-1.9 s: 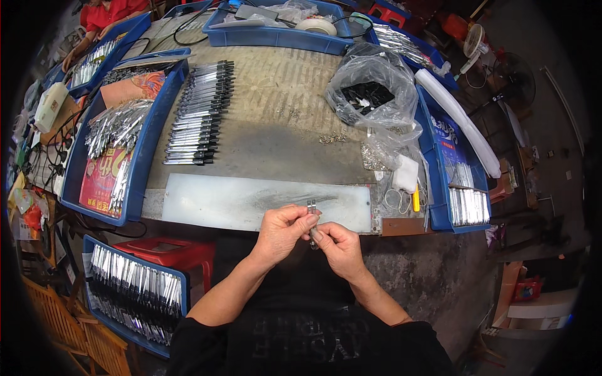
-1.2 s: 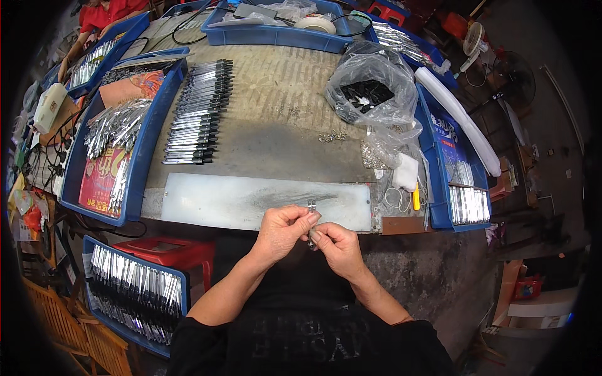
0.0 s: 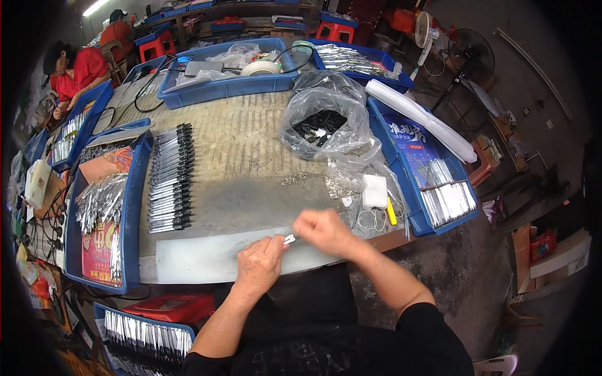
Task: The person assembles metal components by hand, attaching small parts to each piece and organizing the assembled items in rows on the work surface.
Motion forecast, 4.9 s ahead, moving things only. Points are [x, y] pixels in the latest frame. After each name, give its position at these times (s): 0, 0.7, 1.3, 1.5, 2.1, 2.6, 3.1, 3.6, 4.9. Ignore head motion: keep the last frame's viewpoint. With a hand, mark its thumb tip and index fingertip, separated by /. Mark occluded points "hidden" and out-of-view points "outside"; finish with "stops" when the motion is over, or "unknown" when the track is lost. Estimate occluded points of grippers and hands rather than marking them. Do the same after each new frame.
silver metal clip body: [286, 241] [286, 245] [286, 240] [287, 240] [287, 239] [283, 246] [283, 257] [288, 263] [293, 279]
black plastic end piece: hidden hidden [271, 181] [271, 181] [275, 179] [299, 222] [300, 251] [297, 260] [301, 278]
left hand: [286, 245]/[281, 241] [285, 247]/[277, 247] [285, 243]/[278, 243] [285, 242]/[279, 242] [286, 243]/[279, 241] [283, 249]/[274, 249] [284, 259]/[277, 259] [288, 268]/[280, 263] [294, 283]/[287, 278]
right hand: [299, 216]/[304, 219] [322, 138]/[318, 135] [309, 155]/[310, 155] [288, 169]/[280, 164] [282, 185]/[281, 175] [307, 219]/[308, 217] [308, 244]/[314, 251] [305, 254]/[310, 256] [305, 283]/[306, 271]

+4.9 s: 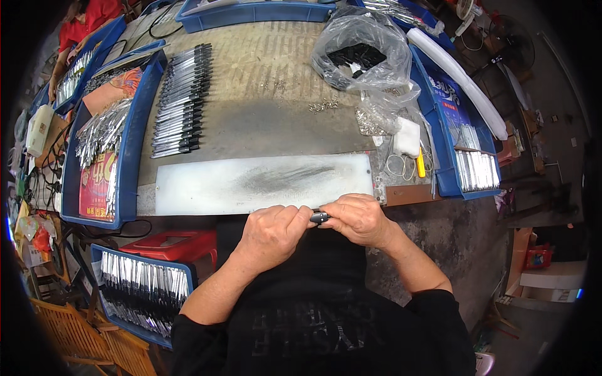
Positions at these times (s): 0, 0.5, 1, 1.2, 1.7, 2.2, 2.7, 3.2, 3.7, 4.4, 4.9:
silver metal clip body: [309, 217] [313, 216] [310, 220] [309, 215] [310, 212] [312, 204] [311, 197] [294, 171] stops
black plastic end piece: [319, 217] [321, 216] [320, 220] [318, 215] [320, 212] [321, 203] [320, 195] [303, 168] stops
left hand: [310, 223]/[303, 215] [310, 221]/[306, 211] [311, 224]/[305, 214] [310, 221]/[304, 210] [308, 218]/[305, 206] [310, 210]/[305, 196] [310, 202]/[305, 191] [295, 174]/[287, 172] stops
right hand: [323, 223]/[326, 210] [324, 224]/[323, 209] [325, 226]/[324, 212] [322, 224]/[323, 207] [325, 219]/[324, 203] [324, 208]/[326, 193] [324, 201]/[322, 186] [345, 124]/[344, 118] [343, 101]/[343, 100] [344, 94]/[342, 95] [311, 160]/[310, 159]

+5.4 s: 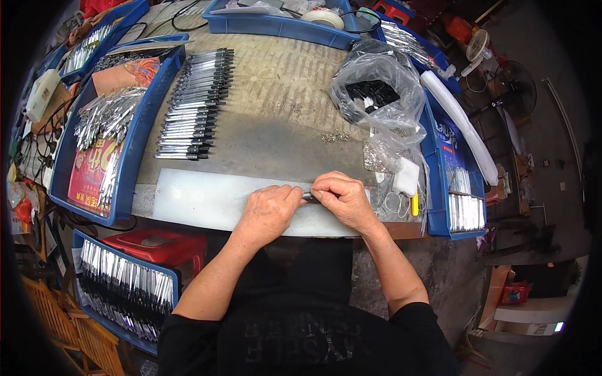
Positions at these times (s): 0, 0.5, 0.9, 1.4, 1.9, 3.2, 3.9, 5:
right hand: [318, 193]/[316, 190] [319, 194]/[317, 189] [317, 191]/[315, 188] [309, 194]/[311, 195] [308, 194]/[312, 196] [340, 126]/[341, 126] [319, 196]/[320, 194] [321, 199]/[323, 199]

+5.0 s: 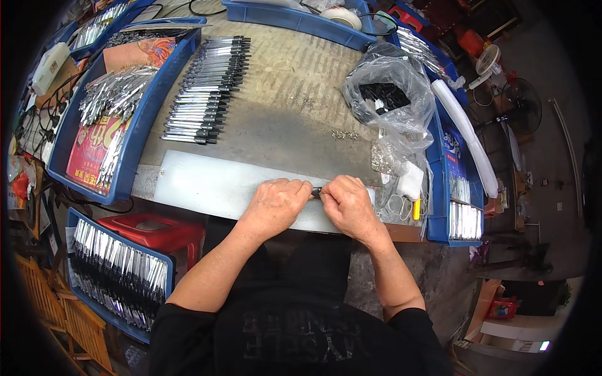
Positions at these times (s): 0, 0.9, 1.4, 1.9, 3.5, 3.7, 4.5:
silver metal clip body: [311, 192] [309, 191] [308, 192] [311, 196] [212, 96] [212, 96] hidden
black plastic end piece: [317, 192] [316, 191] [313, 192] [316, 196] [226, 96] [226, 96] hidden
left hand: [309, 197]/[304, 190] [310, 196]/[303, 189] [308, 196]/[301, 191] [311, 198]/[304, 195] [216, 101]/[220, 90] [216, 102]/[221, 92] [114, 136]/[108, 133]
right hand: [326, 195]/[328, 195] [323, 188]/[322, 181] [316, 189]/[316, 187] [319, 192]/[318, 192] [309, 198]/[308, 194] [308, 198]/[308, 194] [313, 196]/[312, 192]

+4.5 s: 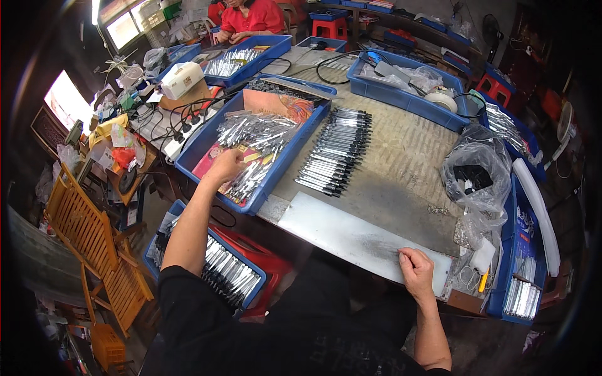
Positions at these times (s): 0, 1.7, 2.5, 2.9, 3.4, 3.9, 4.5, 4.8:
silver metal clip body: hidden [377, 254] [377, 252] [377, 252] [391, 261] [414, 272] [406, 274] [405, 276]
thin metal strip: hidden hidden hidden [513, 244] [508, 250] [419, 272] [408, 275] [406, 276]
left hand: [246, 162]/[241, 158] [381, 250]/[376, 249] [381, 249]/[376, 249] [382, 248]/[376, 248] [399, 256]/[393, 261] [419, 269]/[421, 269] [411, 270]/[416, 270] [410, 273]/[413, 272]
right hand: [402, 254]/[402, 251] [514, 248]/[514, 247] [513, 268]/[510, 266] [513, 259]/[513, 256] [508, 252]/[507, 248] [419, 280]/[420, 274] [407, 285]/[407, 282] [405, 286]/[406, 283]

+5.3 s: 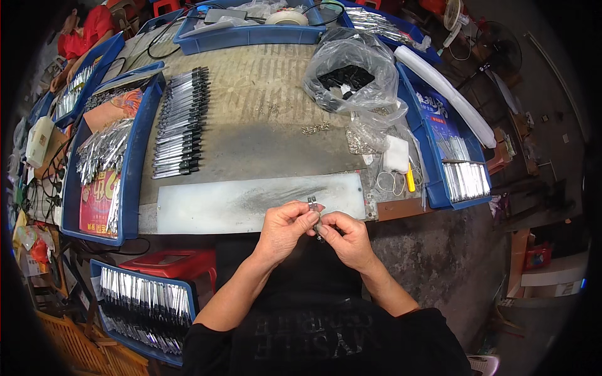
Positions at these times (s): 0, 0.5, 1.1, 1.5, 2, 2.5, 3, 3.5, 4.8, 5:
silver metal clip body: [315, 219] [315, 218] [313, 227] [318, 220] [305, 196] [297, 193] [301, 192] [299, 192] [308, 216] [309, 219]
thin metal strip: [316, 219] [316, 218] [316, 224] [319, 220] [307, 196] [299, 193] [302, 192] [301, 192] hidden hidden
black plastic end piece: hidden hidden hidden hidden hidden hidden [340, 83] [333, 154] [318, 213] [318, 217]
left hand: [316, 212]/[321, 211] [318, 210]/[322, 208] [315, 229]/[314, 230] [317, 231]/[318, 225] [305, 199]/[302, 195] [294, 199]/[290, 194] [297, 197]/[292, 192] [296, 196]/[292, 192] [306, 219]/[303, 213] [308, 220]/[305, 215]
right hand: [320, 227]/[320, 224] [319, 225]/[319, 223] [326, 222]/[328, 219] [322, 217]/[328, 218] [315, 186]/[318, 193] [349, 95]/[344, 91] [350, 89]/[342, 82] [340, 139]/[342, 144] [329, 199]/[331, 211] [327, 203]/[330, 216]

